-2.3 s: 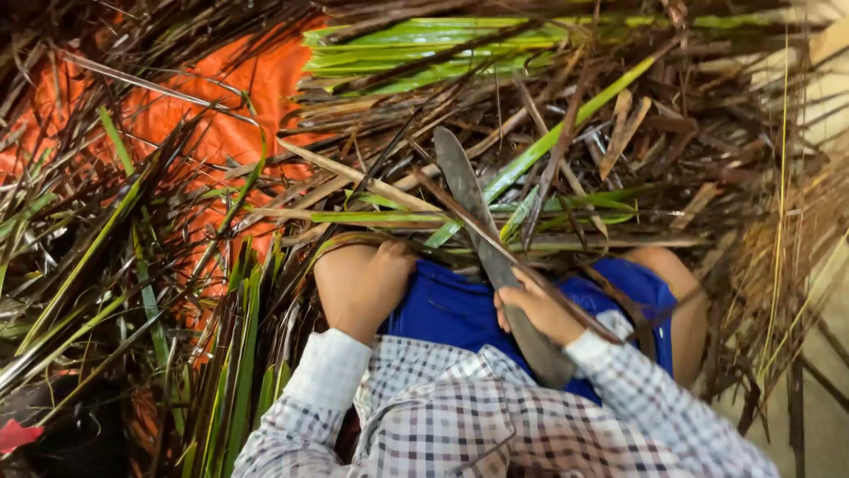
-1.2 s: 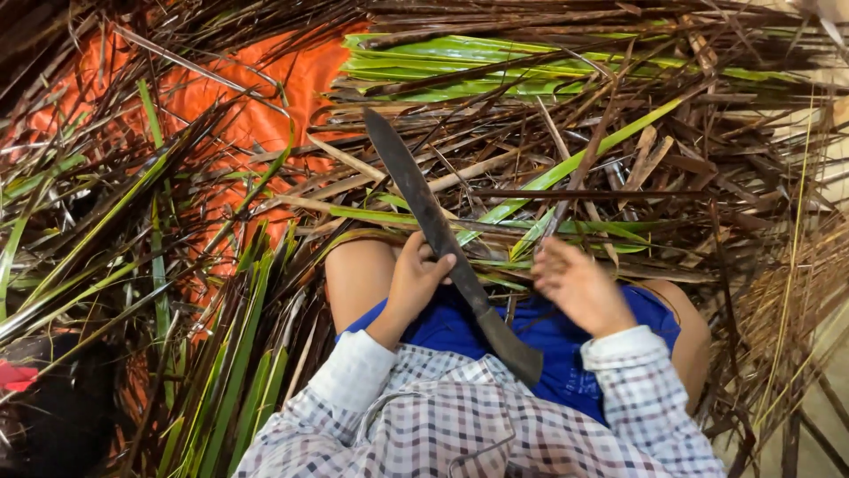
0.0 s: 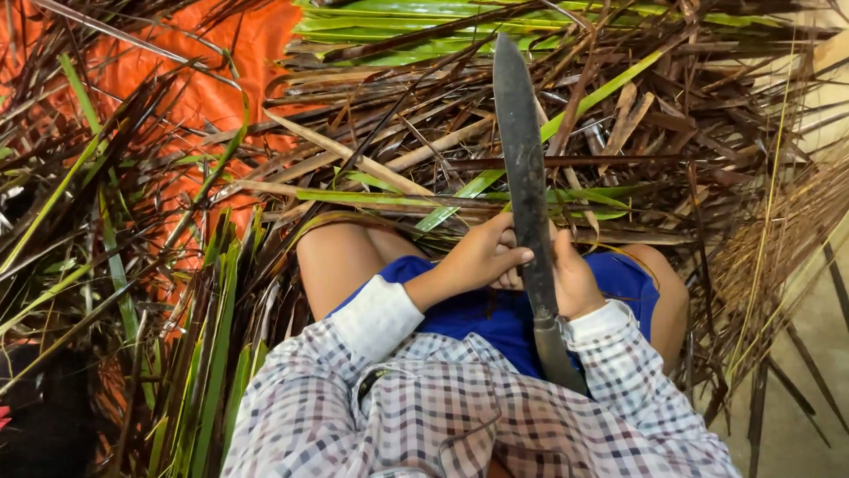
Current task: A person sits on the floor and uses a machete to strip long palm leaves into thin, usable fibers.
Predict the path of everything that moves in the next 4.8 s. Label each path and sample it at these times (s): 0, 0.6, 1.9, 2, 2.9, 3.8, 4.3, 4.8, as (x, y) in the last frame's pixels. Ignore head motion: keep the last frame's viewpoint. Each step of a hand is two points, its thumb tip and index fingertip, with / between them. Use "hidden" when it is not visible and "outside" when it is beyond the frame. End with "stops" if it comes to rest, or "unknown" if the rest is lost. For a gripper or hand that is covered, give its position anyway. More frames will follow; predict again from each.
machete with a dark blade: (531, 219) (527, 237) (485, 262) (485, 266) (503, 258) (563, 230) (483, 274) (478, 269)
long brown palm leaf: hidden (499, 6) (569, 121) (587, 133) (682, 198) (657, 142) (568, 158) (647, 195)
left hand: (532, 247)/(531, 228) (364, 75)/(359, 50) (463, 218)/(473, 203) (460, 222)/(470, 211) (478, 260)/(484, 279) (443, 264)/(444, 290) (485, 255)/(483, 276) (470, 266)/(472, 281)
right hand: (565, 226)/(524, 200) (519, 223)/(519, 213) (515, 297)/(478, 273) (516, 302)/(479, 276) (526, 296)/(502, 260) (575, 269)/(588, 208) (503, 306)/(499, 244) (504, 301)/(504, 239)

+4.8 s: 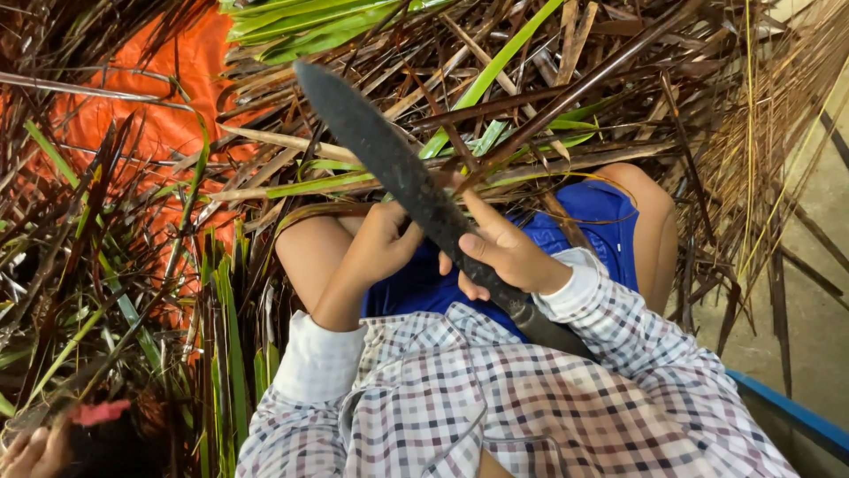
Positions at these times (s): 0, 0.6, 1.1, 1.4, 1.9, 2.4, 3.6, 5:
machete with a dark blade: (432, 212) (444, 197) (471, 183) (507, 148) (550, 136) (584, 117) (452, 158) (460, 152)
long brown palm leaf: (577, 93) (537, 92) (575, 77) (581, 80) (597, 89) (563, 108) (573, 56) (675, 108)
left hand: (427, 213)/(434, 228) (436, 205)/(446, 195) (430, 213)/(443, 217) (397, 230)/(411, 234) (345, 221)/(354, 214) (224, 218)/(235, 215) (462, 185)/(473, 180) (411, 196)/(441, 174)
right hand: (464, 237)/(453, 177) (473, 233)/(467, 171) (494, 220)/(495, 157) (521, 185)/(529, 124) (558, 154)/(582, 100) (590, 140)/(615, 91) (487, 220)/(496, 149) (494, 221)/(493, 154)

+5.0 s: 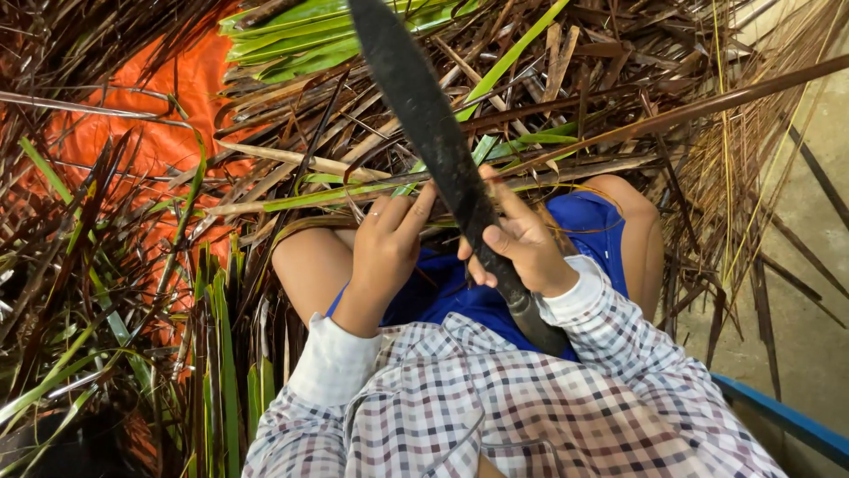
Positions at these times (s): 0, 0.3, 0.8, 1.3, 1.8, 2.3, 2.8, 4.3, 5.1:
machete with a dark blade: (451, 166) (510, 147) (440, 178) (508, 159) (461, 171) (479, 171) (523, 159) (569, 143) (578, 135)
long brown palm leaf: (650, 123) (629, 92) (636, 97) (620, 109) (626, 111) (615, 120) (605, 128) (497, 161) (473, 175)
left hand: (404, 208)/(433, 187) (395, 217)/(419, 185) (416, 217)/(436, 191) (391, 226)/(411, 200) (454, 205)/(465, 195) (442, 212)/(456, 203) (405, 227)/(419, 219) (214, 248)/(221, 246) (234, 244)/(239, 238)
right hand: (484, 231)/(482, 167) (520, 207)/(531, 143) (476, 244)/(471, 178) (516, 209)/(525, 147) (488, 239)/(493, 169) (502, 237)/(503, 165) (532, 219)/(543, 151) (569, 175)/(587, 126) (570, 159)/(601, 113)

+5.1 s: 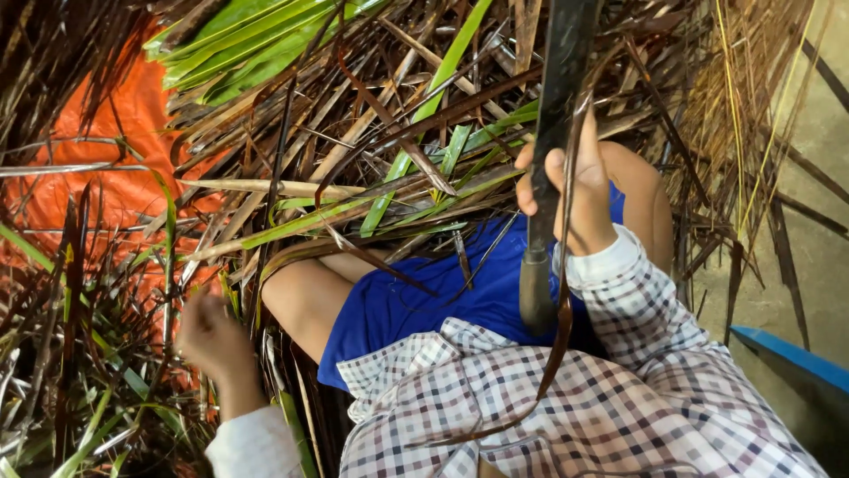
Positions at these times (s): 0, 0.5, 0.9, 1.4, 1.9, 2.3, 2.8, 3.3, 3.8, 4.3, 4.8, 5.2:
machete with a dark blade: (556, 119) (366, 219) (393, 189) (437, 169) (416, 168) (407, 177) (427, 149) (418, 169) (433, 144) (451, 141) (451, 140) (428, 151)
long brown palm leaf: (451, 166) (499, 83) (513, 116) (525, 115) (546, 121) (548, 125) (524, 115) (529, 132) (535, 131) (524, 134) (516, 133) (517, 136)
left hand: (213, 296)/(216, 290) (389, 233)/(396, 236) (400, 242)/(417, 235) (382, 254)/(394, 246) (431, 217)/(436, 197) (408, 221)/(429, 220) (398, 229)/(411, 224) (390, 237)/(402, 231) (362, 249)/(373, 241) (313, 275)/(321, 270) (302, 296)/(310, 287) (334, 286)/(344, 281)
right hand: (550, 151)/(578, 87) (432, 272)/(419, 189) (447, 260)/(431, 181) (472, 232)/(461, 159) (467, 245)/(458, 168) (464, 252)/(454, 175) (472, 241)/(465, 154) (465, 243)/(451, 167) (479, 235)/(473, 155) (499, 231)/(493, 153) (499, 233)/(500, 151) (486, 243)/(478, 158)

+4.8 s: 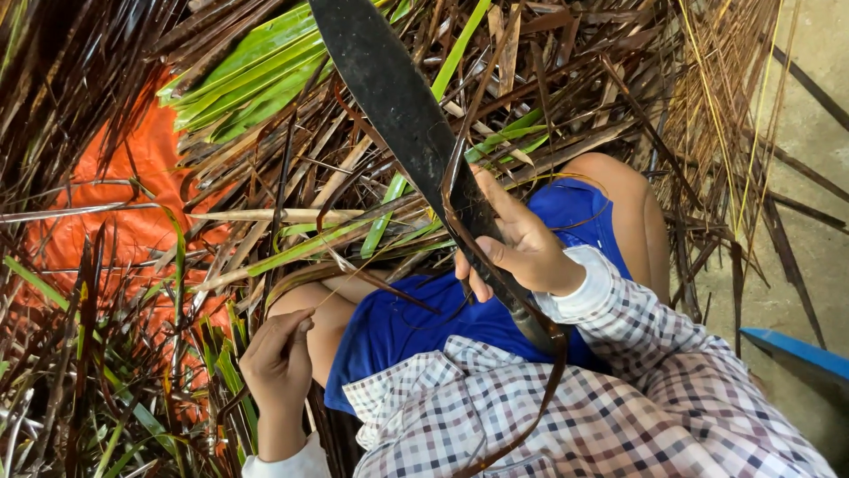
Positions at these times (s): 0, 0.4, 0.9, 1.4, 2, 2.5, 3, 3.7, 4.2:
machete with a dark blade: (435, 162) (415, 174) (419, 169) (440, 163) (428, 164) (442, 154) (468, 143) (403, 181) (404, 183)
long brown palm leaf: (497, 153) (499, 156) (502, 157) (501, 158) (491, 160) (488, 160) (468, 167) (475, 189) (477, 187)
left hand: (304, 320)/(311, 310) (335, 309)/(344, 303) (333, 310)/(340, 300) (306, 326)/(310, 316) (286, 331)/(291, 323) (280, 351)/(285, 342) (178, 363)/(181, 350) (310, 243)/(310, 247) (401, 261)/(415, 252)
right hand: (487, 246)/(482, 170) (475, 257)/(463, 178) (480, 254)/(471, 181) (488, 247)/(483, 172) (484, 250)/(477, 176) (489, 239)/(477, 167) (498, 222)/(508, 144) (453, 260)/(427, 226) (455, 249)/(433, 195)

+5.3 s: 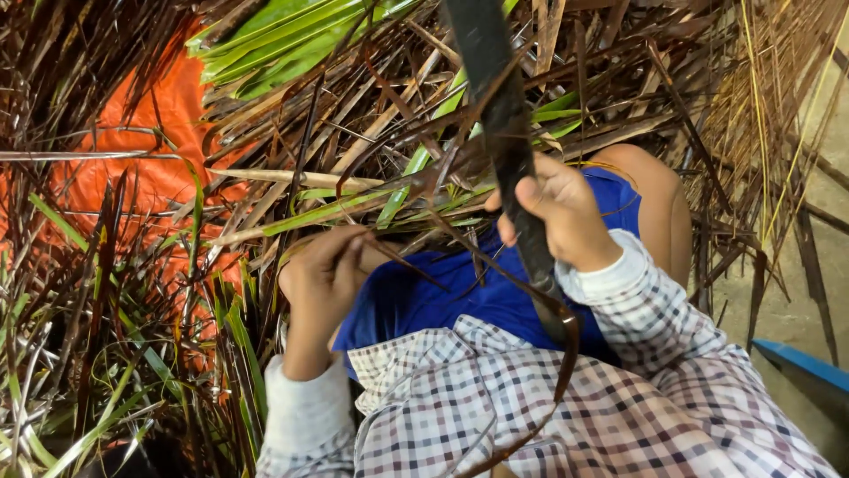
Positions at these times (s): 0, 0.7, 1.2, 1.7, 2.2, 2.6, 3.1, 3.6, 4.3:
machete with a dark blade: (508, 139) (400, 217) (545, 129) (399, 208) (503, 153) (488, 205) stops
long brown palm leaf: (484, 179) (450, 211) (464, 187) (440, 210) (446, 196) (446, 207) (519, 175) hidden hidden
left hand: (360, 239)/(373, 233) (380, 225)/(392, 221) (310, 250)/(320, 245) (363, 242)/(376, 236) (311, 267)/(322, 262) (384, 245)/(387, 242) (425, 232)/(432, 226) (324, 218)/(329, 210) (290, 108)/(284, 87)
right hand: (519, 181)/(505, 166) (435, 248)/(418, 244) (543, 147)/(524, 127) (442, 255)/(427, 182) (500, 145)/(517, 100) (475, 175)/(501, 131) (492, 217)/(490, 193) (833, 195)/(835, 154) (631, 127)/(624, 119)

